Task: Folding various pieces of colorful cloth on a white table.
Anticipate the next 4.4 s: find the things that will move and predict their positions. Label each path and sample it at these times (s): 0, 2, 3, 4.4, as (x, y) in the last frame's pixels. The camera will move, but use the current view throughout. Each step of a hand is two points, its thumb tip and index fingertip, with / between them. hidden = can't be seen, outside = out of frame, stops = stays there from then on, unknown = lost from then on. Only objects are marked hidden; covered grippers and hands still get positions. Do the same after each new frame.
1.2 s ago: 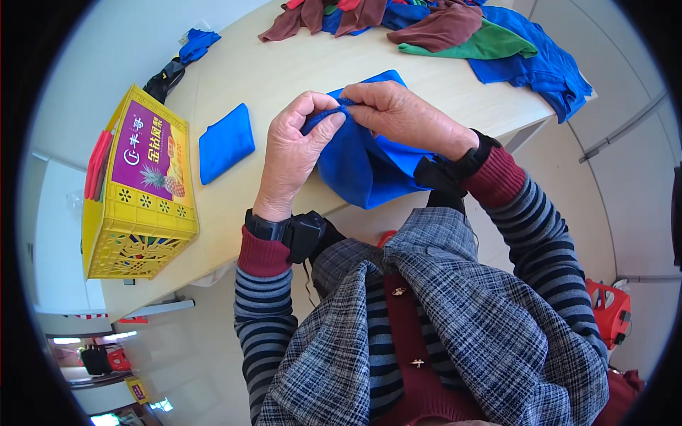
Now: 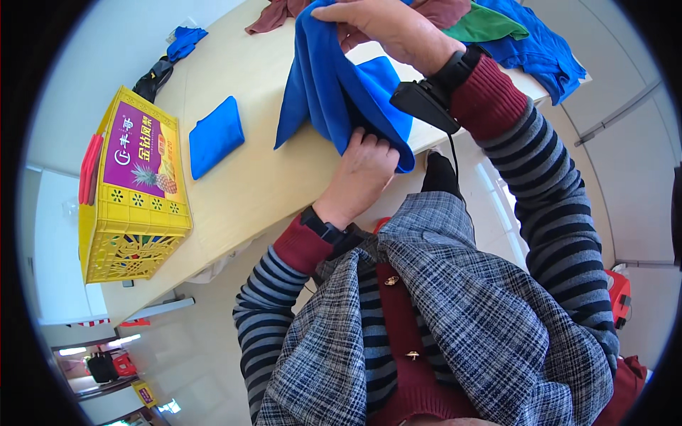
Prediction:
blue cloth: (343, 91) outside (347, 114) (332, 119)
left hand: (395, 173)/(390, 162) outside (286, 191)/(287, 184) (423, 131)/(424, 130)

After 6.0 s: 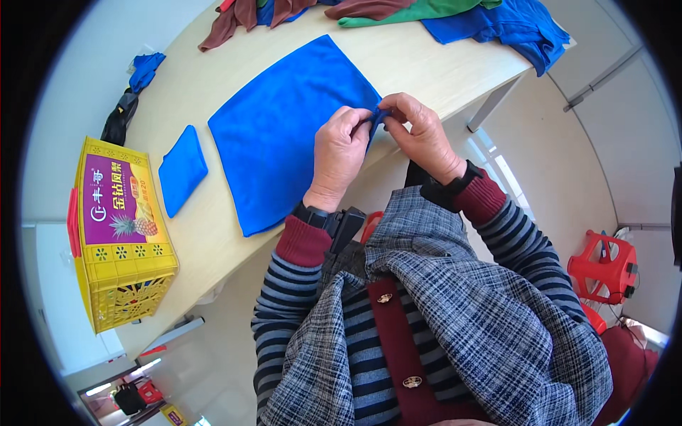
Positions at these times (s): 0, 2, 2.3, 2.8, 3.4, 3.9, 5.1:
blue cloth: (290, 130) (223, 134) (203, 60) (275, 131) (293, 143) (299, 142) (296, 149)
left hand: (368, 122)/(369, 115) (92, 174)/(90, 169) (105, 140)/(103, 137) (245, 236)/(243, 230) (249, 173)/(238, 157) unknown
right hand: (389, 119)/(381, 107) outside outside (389, 106)/(377, 103) (323, 99)/(317, 84) (312, 84)/(314, 57) (290, 106)/(291, 76)

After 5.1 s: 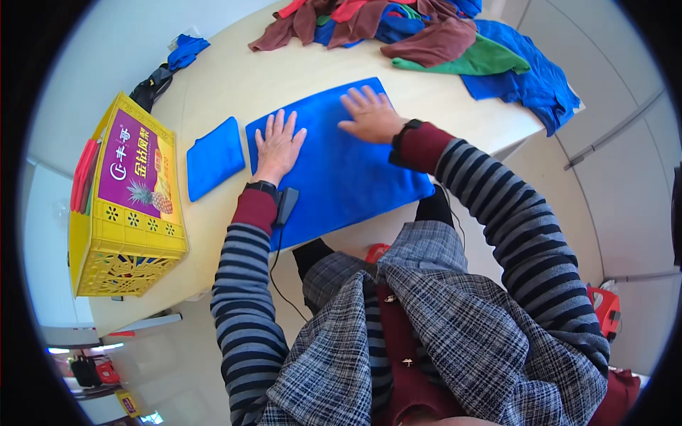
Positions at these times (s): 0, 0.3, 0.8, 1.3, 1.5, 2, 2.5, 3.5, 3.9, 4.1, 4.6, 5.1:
blue cloth: (336, 165) (333, 161) (334, 160) (323, 161) (323, 161) (323, 161) (323, 161) (326, 164) (335, 177) (326, 159) stops
right hand: (339, 125)/(343, 97) (341, 138)/(343, 110) (371, 153)/(372, 120) (394, 162)/(397, 131) (406, 152)/(407, 125) (404, 144)/(403, 120) (407, 146)/(404, 122) (426, 187)/(401, 166) (440, 190)/(419, 178) (403, 129)/(398, 124) (398, 119)/(399, 114) (412, 149)/(408, 133)

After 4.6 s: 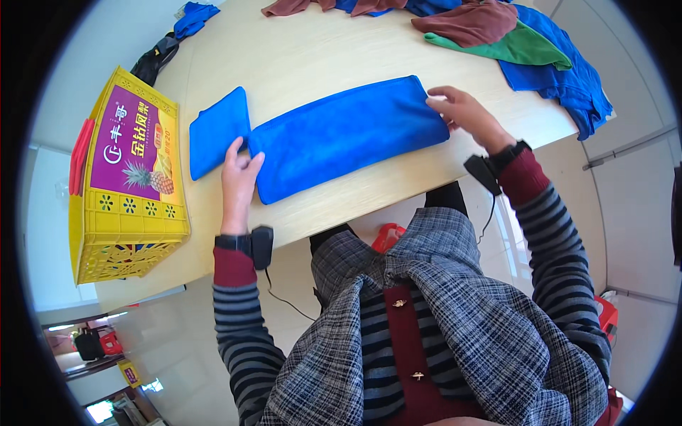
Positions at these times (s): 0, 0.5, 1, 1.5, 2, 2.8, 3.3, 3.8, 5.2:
blue cloth: (343, 134) (345, 139) (347, 149) (348, 147) (359, 147) (359, 146) (353, 146) (350, 144) (354, 163)
left hand: (261, 155)/(245, 140) (267, 184)/(247, 167) (270, 192)/(245, 171) (266, 169)/(241, 143) (291, 173)/(278, 145) (312, 207)/(305, 175) (338, 207)/(327, 172) (303, 182)/(286, 156) (344, 202)/(342, 199)
right hand: (427, 103)/(427, 96) (440, 138)/(436, 119) (449, 146)/(447, 129) (443, 147)/(444, 131) (441, 146)/(442, 128) (430, 170)/(430, 149) (362, 167)/(369, 130) (377, 143)/(388, 107) (376, 155)/(379, 122)

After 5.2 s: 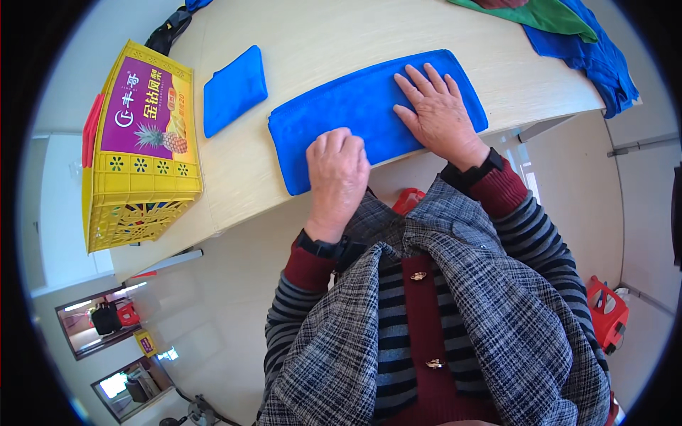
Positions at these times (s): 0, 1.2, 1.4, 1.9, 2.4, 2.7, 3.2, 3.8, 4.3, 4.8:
blue cloth: (373, 114) (370, 117) (370, 117) (370, 117) (370, 115) (370, 114) (360, 113) (338, 122) (391, 92) (411, 85)
left hand: (361, 151)/(359, 148) (399, 397)/(401, 376) (433, 397)/(436, 378) (446, 357)/(454, 345) (287, 147)/(272, 155) (302, 137)/(288, 143) (284, 133)/(288, 124) (253, 130)/(261, 119) (366, 49)/(358, 58) (416, 61)/(397, 74)

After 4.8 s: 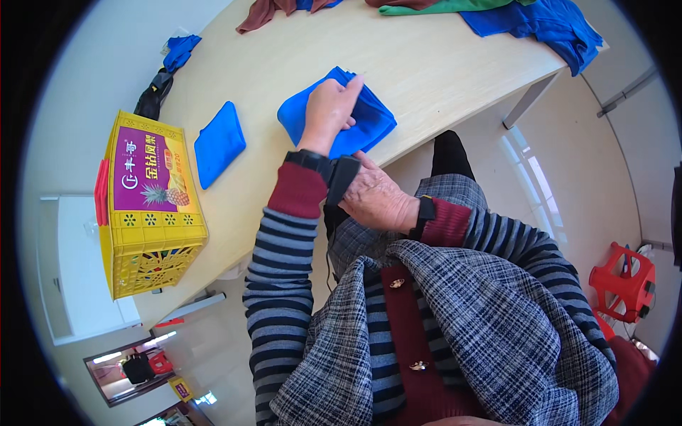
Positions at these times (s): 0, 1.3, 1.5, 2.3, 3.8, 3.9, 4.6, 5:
blue cloth: (339, 113) (287, 126) (282, 135) stops
left hand: (356, 84)/(345, 101) (303, 168)/(296, 149) (192, 409)/(211, 386) (103, 368)/(94, 365) (124, 286)/(156, 283) (163, 323)/(174, 315) (299, 176)/(284, 208) (361, 173)/(355, 148)
right hand: (342, 201)/(326, 178) (326, 140)/(320, 111) unknown

